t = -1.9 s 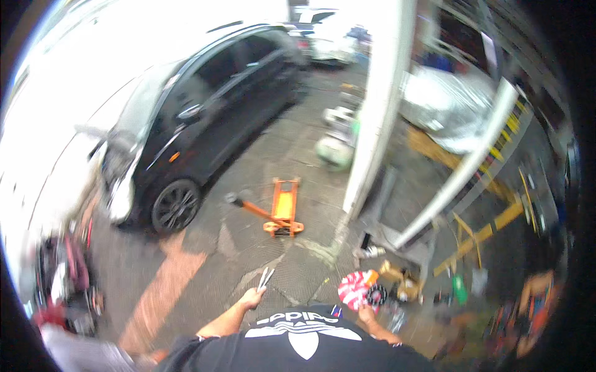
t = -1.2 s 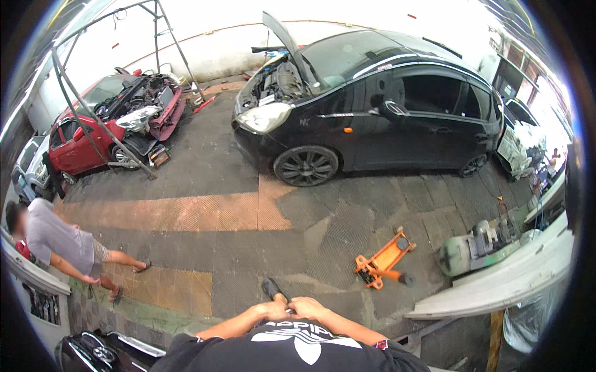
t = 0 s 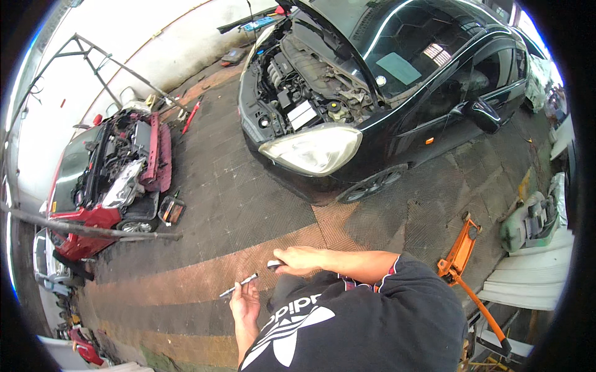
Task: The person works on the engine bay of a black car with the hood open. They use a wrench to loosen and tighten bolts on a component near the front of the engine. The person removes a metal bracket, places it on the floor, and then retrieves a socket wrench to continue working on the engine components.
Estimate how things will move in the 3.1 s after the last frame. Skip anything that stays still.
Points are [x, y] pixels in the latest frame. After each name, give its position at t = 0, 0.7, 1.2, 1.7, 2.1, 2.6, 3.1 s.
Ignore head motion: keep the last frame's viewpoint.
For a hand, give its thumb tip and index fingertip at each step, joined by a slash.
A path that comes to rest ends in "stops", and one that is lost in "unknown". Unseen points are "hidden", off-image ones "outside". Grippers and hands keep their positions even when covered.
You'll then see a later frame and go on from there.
chrome socket wrench handle bar: [238, 286] [262, 155] [282, 127] [299, 98] [352, 105] [372, 107] hidden
silver ring spanner: hidden hidden hidden [279, 127] [310, 119] [316, 122] hidden
large metal socket: [275, 264] [278, 160] [287, 135] [305, 109] [355, 113] hidden hidden
left hand: [234, 284]/[244, 280] [266, 156]/[271, 160] [289, 133]/[291, 140] [300, 98]/[304, 101] [306, 115]/[312, 122] [310, 109]/[313, 114] [310, 108]/[314, 115]
right hand: [279, 272]/[281, 259] [280, 155]/[276, 156] [287, 135]/[288, 131] [312, 106]/[304, 104] [346, 106]/[359, 112] [366, 101]/[372, 111] [365, 98]/[367, 109]

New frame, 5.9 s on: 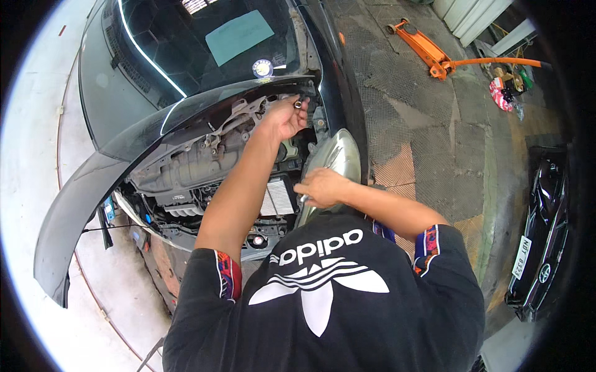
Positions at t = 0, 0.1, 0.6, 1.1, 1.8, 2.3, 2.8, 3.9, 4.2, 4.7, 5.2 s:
silver ring spanner: [304, 201] [305, 204] [308, 190] [308, 189] hidden hidden hidden hidden [311, 185] stops
left hand: [299, 98]/[303, 103] [299, 96]/[303, 104] [297, 106]/[282, 108] [300, 90]/[299, 104] [286, 89]/[290, 102] [290, 99]/[274, 100] [290, 98]/[277, 99] [290, 102]/[284, 101] [286, 98]/[277, 101] [297, 106]/[291, 101] [293, 95]/[292, 105]
right hand: [306, 202]/[305, 189] [309, 207]/[307, 195] [309, 195]/[306, 185] [310, 191]/[305, 184] [305, 195]/[293, 181] [303, 197]/[292, 181] [302, 197]/[293, 181] [300, 197]/[294, 180] [278, 135]/[278, 131] [282, 100]/[297, 92] [281, 92]/[281, 92]

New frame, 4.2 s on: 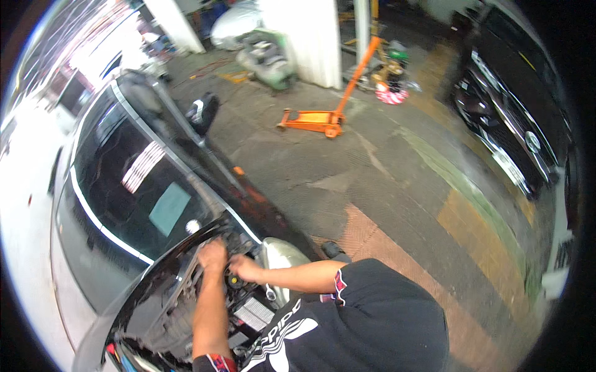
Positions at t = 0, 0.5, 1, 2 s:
left hand: [219, 241]/[216, 247] [229, 243]/[224, 242] [223, 237]/[228, 244] [223, 241]/[213, 251]
right hand: [231, 270]/[231, 267] [222, 244]/[230, 232] [219, 238]/[221, 238] [214, 240]/[225, 237]

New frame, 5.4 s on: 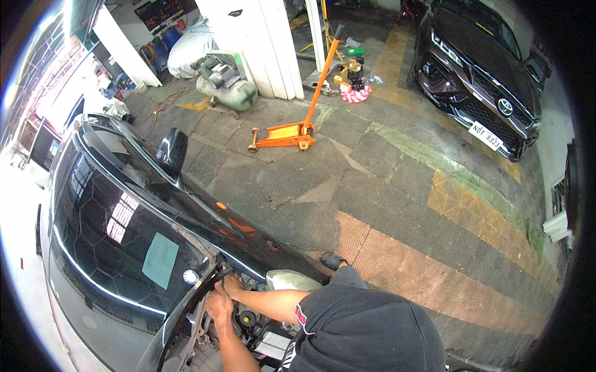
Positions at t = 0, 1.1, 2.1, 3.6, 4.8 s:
chrome socket wrench handle bar: hidden hidden hidden [259, 354] [277, 369]
left hand: [221, 283]/[221, 295] [224, 282]/[218, 295] [227, 284]/[226, 287] [270, 371]/[276, 371] [291, 365]/[296, 361]
right hand: [216, 283]/[223, 274] [217, 282]/[223, 273] [222, 285]/[227, 280] [212, 267]/[222, 258] [211, 242]/[222, 241]

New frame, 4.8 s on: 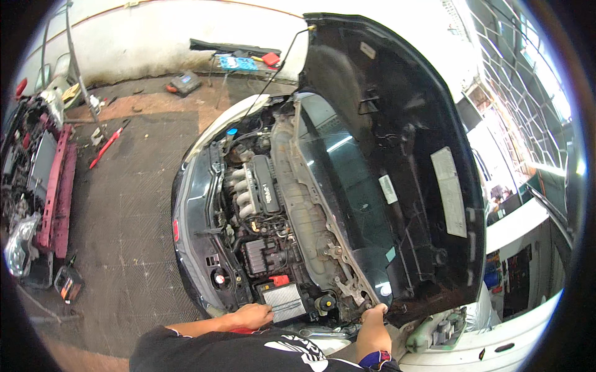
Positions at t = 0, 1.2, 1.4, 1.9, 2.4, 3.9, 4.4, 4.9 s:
chrome socket wrench handle bar: [284, 306] [217, 276] [212, 271] [212, 271] [235, 258] [309, 257] stops
left hand: [274, 315]/[266, 314] [226, 295]/[218, 294] [225, 293]/[218, 288] [222, 277]/[220, 286] [235, 275]/[231, 277] [352, 299]/[345, 296] [357, 299]/[349, 301] [354, 320]/[356, 316]
right hand: [382, 305]/[372, 308] [386, 304]/[380, 306] [387, 303]/[379, 305] [388, 303]/[379, 307] [391, 303]/[377, 311] [338, 349]/[343, 346] outside outside

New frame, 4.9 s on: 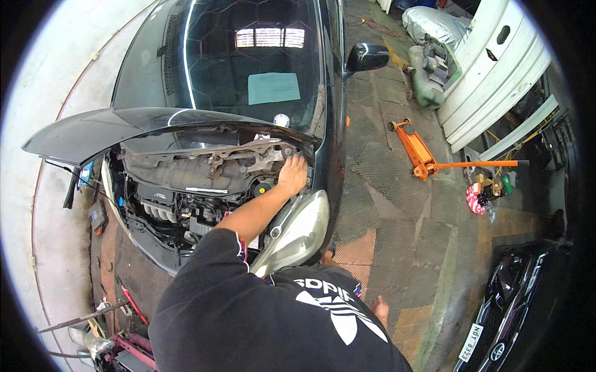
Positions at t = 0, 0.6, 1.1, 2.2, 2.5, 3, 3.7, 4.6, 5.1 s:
left hand: [303, 172]/[302, 165] [294, 160]/[297, 152] [288, 155]/[296, 141] [280, 164]/[290, 146] [286, 166]/[293, 149] [286, 162]/[294, 147] [289, 158]/[294, 146] [292, 158]/[299, 146] [294, 158]/[298, 146]
right hand: [379, 296]/[375, 301] [352, 313]/[349, 320] [364, 297]/[361, 301] [357, 297]/[355, 303] [357, 298]/[354, 304] [359, 297]/[356, 302] [357, 298]/[355, 303] [357, 295]/[355, 299] [360, 295]/[359, 299]

